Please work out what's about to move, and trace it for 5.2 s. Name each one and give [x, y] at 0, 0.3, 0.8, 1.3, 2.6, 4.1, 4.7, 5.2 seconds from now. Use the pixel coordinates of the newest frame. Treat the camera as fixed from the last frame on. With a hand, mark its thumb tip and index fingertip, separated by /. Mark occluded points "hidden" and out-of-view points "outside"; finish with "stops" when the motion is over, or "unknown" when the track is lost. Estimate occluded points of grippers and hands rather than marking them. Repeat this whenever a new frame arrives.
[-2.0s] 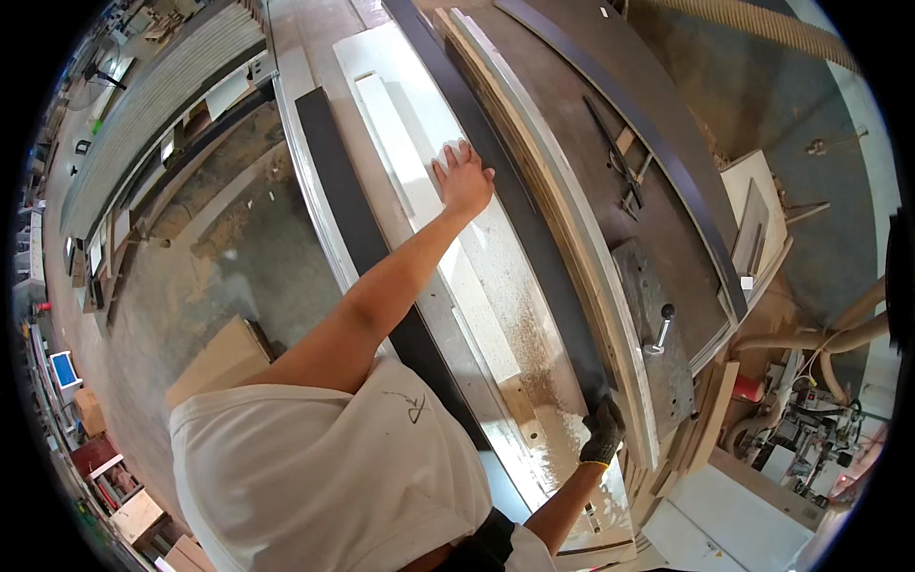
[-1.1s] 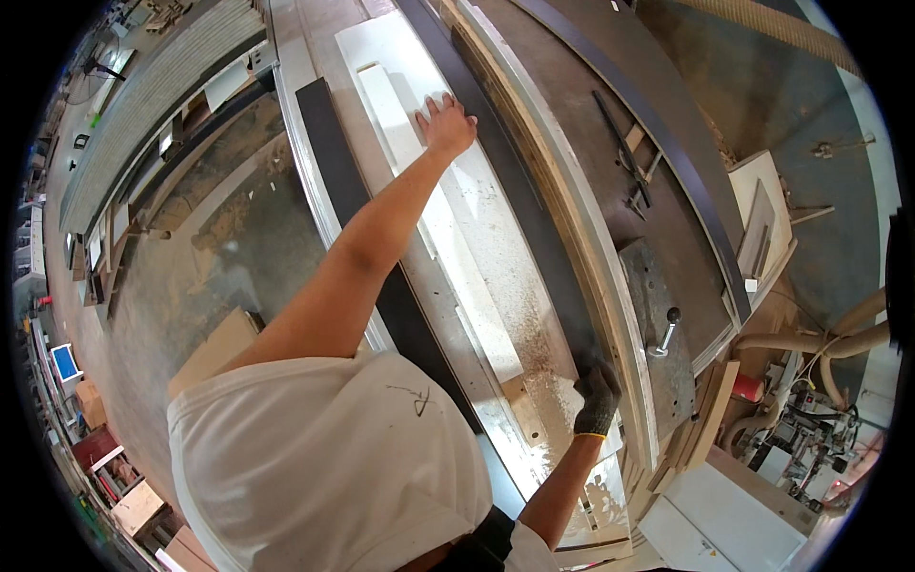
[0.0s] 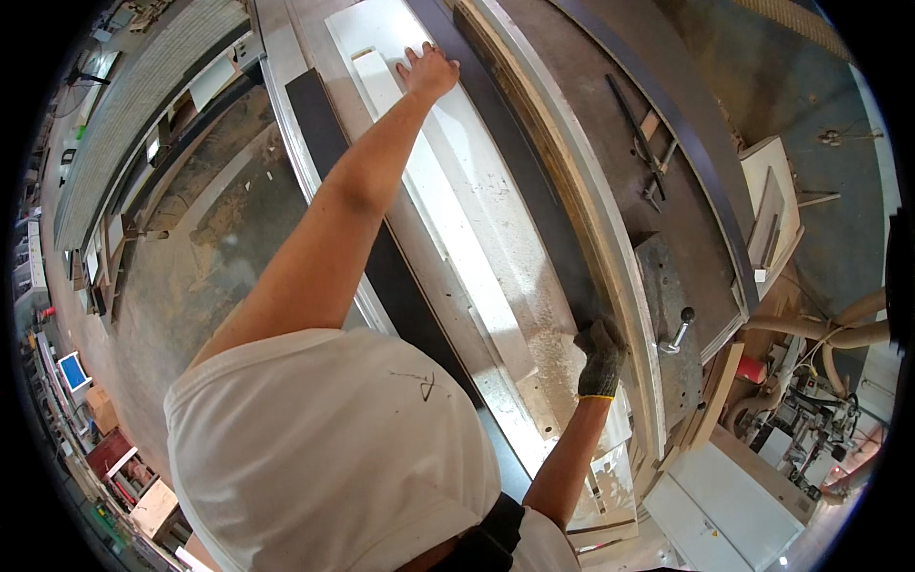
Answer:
long black laminated board: [493, 114] [489, 107] [485, 98] [485, 97] [484, 95] [461, 316] [389, 458] [318, 421]
thin black offcut strip: hidden hidden hidden hidden hidden hidden [412, 472] [346, 442]
left hand: [455, 65]/[437, 51] [452, 58]/[434, 44] [450, 52]/[432, 39] [448, 51]/[432, 40] [446, 50]/[434, 41] [450, 176]/[491, 189] [394, 474]/[415, 459] [330, 430]/[353, 430]
right hand: [598, 324]/[597, 316] [595, 316]/[595, 307] [591, 306]/[590, 297] [603, 305]/[603, 296] [615, 295]/[609, 290] outside/[549, 557] [389, 487]/[413, 490] [326, 470]/[342, 466]

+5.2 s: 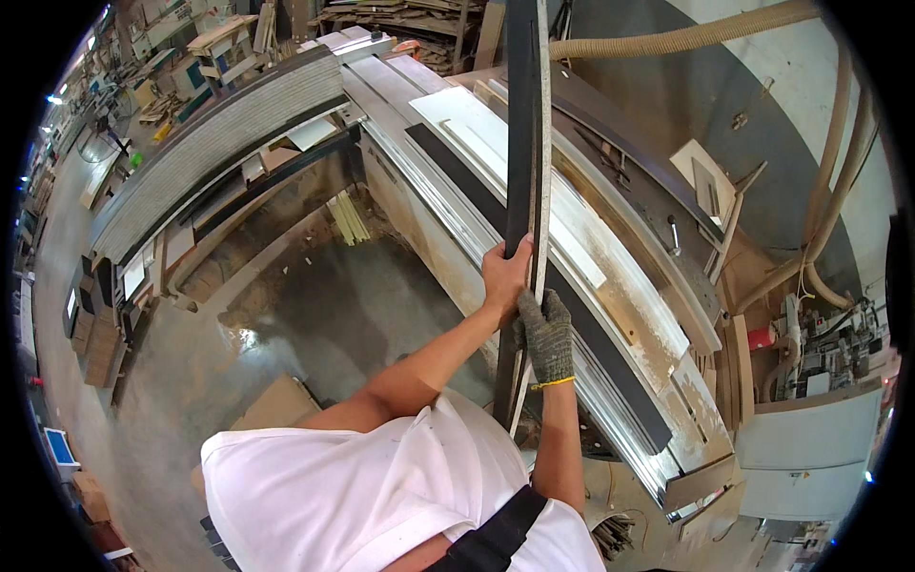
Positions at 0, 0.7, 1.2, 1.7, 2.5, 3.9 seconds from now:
long black laminated board: [520, 229] [451, 234] [419, 265] [413, 273] [415, 297] [272, 228]
thin black offcut strip: [542, 236] [558, 257] [678, 452] [635, 552] [659, 446] [481, 173]
left hand: [528, 235]/[533, 254] [455, 192]/[456, 217] [367, 196]/[390, 200] [301, 215]/[330, 201] [291, 225]/[333, 219] [195, 235]/[208, 236]
right hand: [520, 293]/[525, 304] [524, 280]/[519, 305] [771, 472]/[742, 460] outside/[712, 561] [659, 442]/[659, 432] [456, 169]/[470, 173]

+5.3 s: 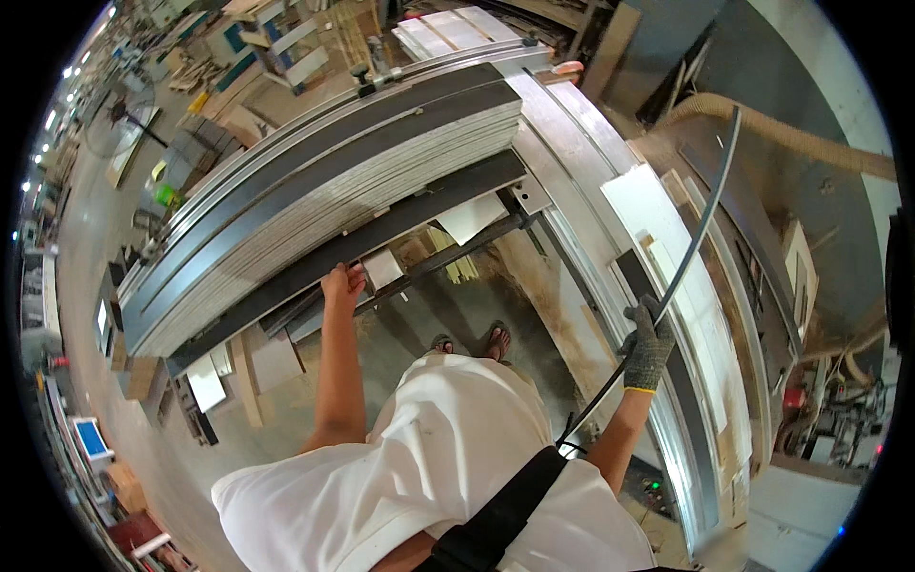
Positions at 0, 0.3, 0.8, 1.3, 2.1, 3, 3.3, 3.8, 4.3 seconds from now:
long black laminated board: [357, 243] [352, 239] [429, 236] [429, 236] hidden hidden hidden hidden hidden
thin black offcut strip: [662, 307] [663, 363] [571, 419] [593, 519] [661, 565] outside outside outside hidden
left hand: [340, 262]/[349, 264] [346, 251]/[356, 258] [551, 365]/[577, 336] [584, 468]/[598, 455] [654, 558]/[654, 551] outside/[658, 567] [658, 558]/[661, 548] [621, 515]/[610, 516] [628, 536]/[619, 535]
right hand: [641, 307]/[644, 300] [640, 361]/[642, 353] [564, 427]/[574, 419] [583, 541]/[587, 544] outside outside outside outside outside

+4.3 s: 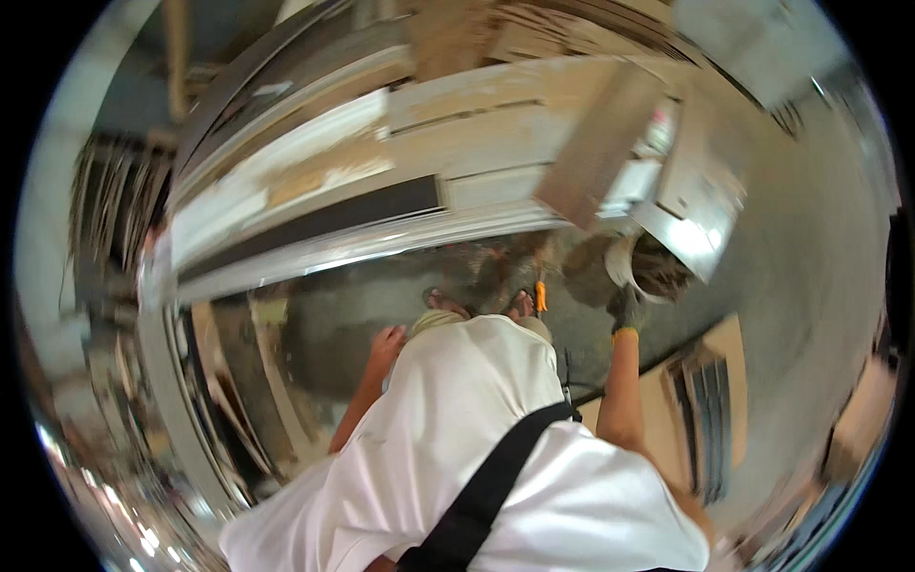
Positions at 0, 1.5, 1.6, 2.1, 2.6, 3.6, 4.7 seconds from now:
long black laminated board: [315, 223] [244, 249] [240, 250] [250, 248] [267, 240] [272, 204] [241, 221]
left hand: [403, 331]/[403, 337] [233, 270]/[239, 268] [232, 270]/[240, 267] [230, 262]/[238, 235] [237, 249]/[247, 240] [215, 251]/[225, 232] [203, 242]/[199, 223]
right hand: [629, 282]/[625, 285] [359, 226]/[354, 186] [359, 224]/[353, 185] [389, 220]/[394, 192] [411, 191]/[424, 186] [443, 100]/[452, 93] [497, 96]/[463, 91]

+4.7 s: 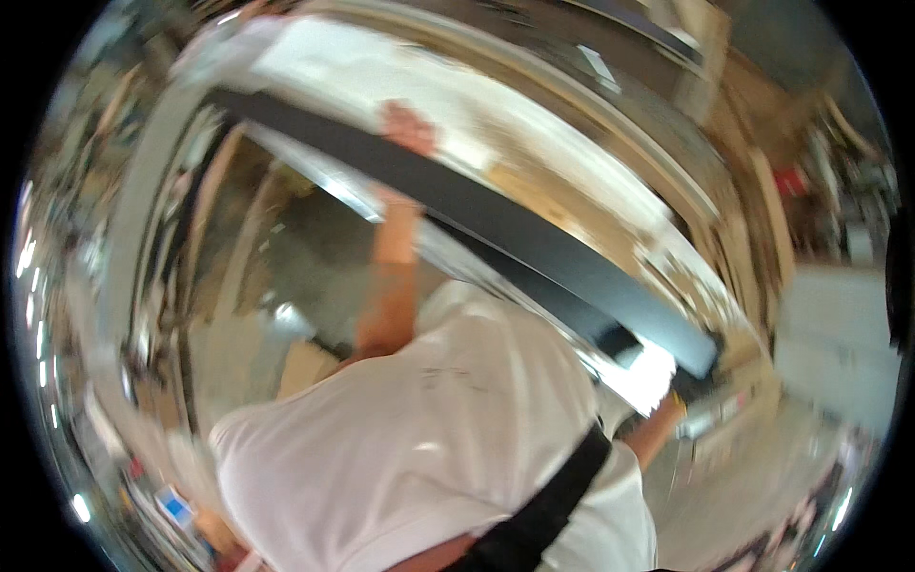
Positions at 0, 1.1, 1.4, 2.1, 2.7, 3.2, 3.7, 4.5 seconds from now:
long black laminated board: [479, 207] [450, 153] [499, 133] [506, 88] [520, 81] [522, 90] [518, 95] [514, 100]
left hand: [366, 141]/[386, 114] [375, 127]/[407, 120] [459, 120]/[475, 135] [369, 51]/[364, 50] [375, 50]/[375, 50] stops
right hand: [734, 369]/[723, 328] [638, 305]/[684, 274] [703, 336]/[738, 297] [762, 304]/[792, 269] [769, 286]/[794, 258] [742, 267]/[763, 246] [734, 278]/[753, 248] [723, 282]/[739, 249]

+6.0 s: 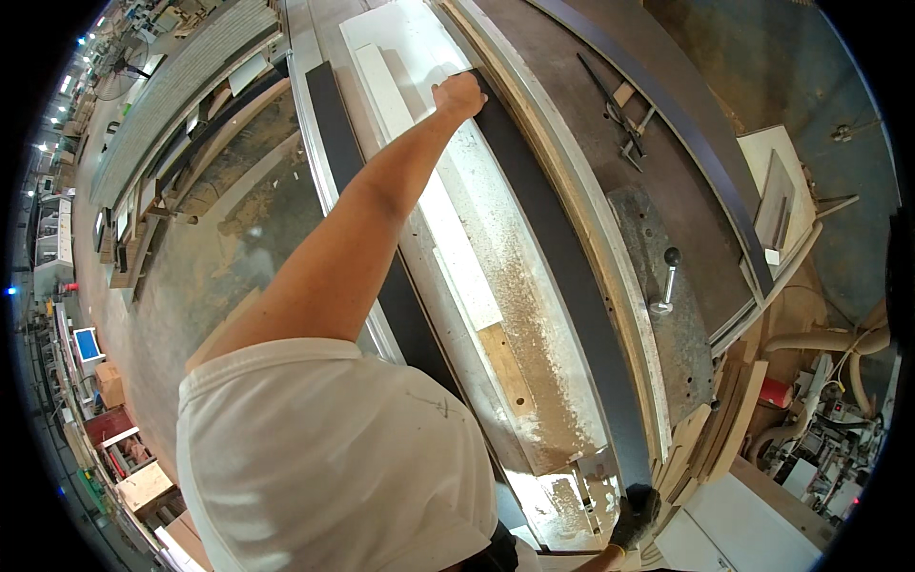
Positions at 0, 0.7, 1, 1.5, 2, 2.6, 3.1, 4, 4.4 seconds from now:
long black laminated board: [572, 262] [569, 262] [569, 259] [567, 259] [567, 258] [565, 258] [564, 258] [556, 248] [543, 223]
left hand: [485, 99]/[470, 91] [483, 99]/[469, 92] [484, 97]/[471, 94] [482, 97]/[469, 94] [484, 101]/[469, 92] [483, 100]/[469, 90] [484, 99]/[471, 94] [473, 85]/[464, 88] [463, 69]/[453, 72]
right hand: [624, 505]/[654, 490] [619, 500]/[647, 485] [620, 497]/[649, 486] [626, 489]/[635, 487] [624, 489]/[630, 484] [612, 486]/[633, 475] [629, 493]/[636, 492] [613, 477]/[617, 477] [625, 482]/[630, 485]

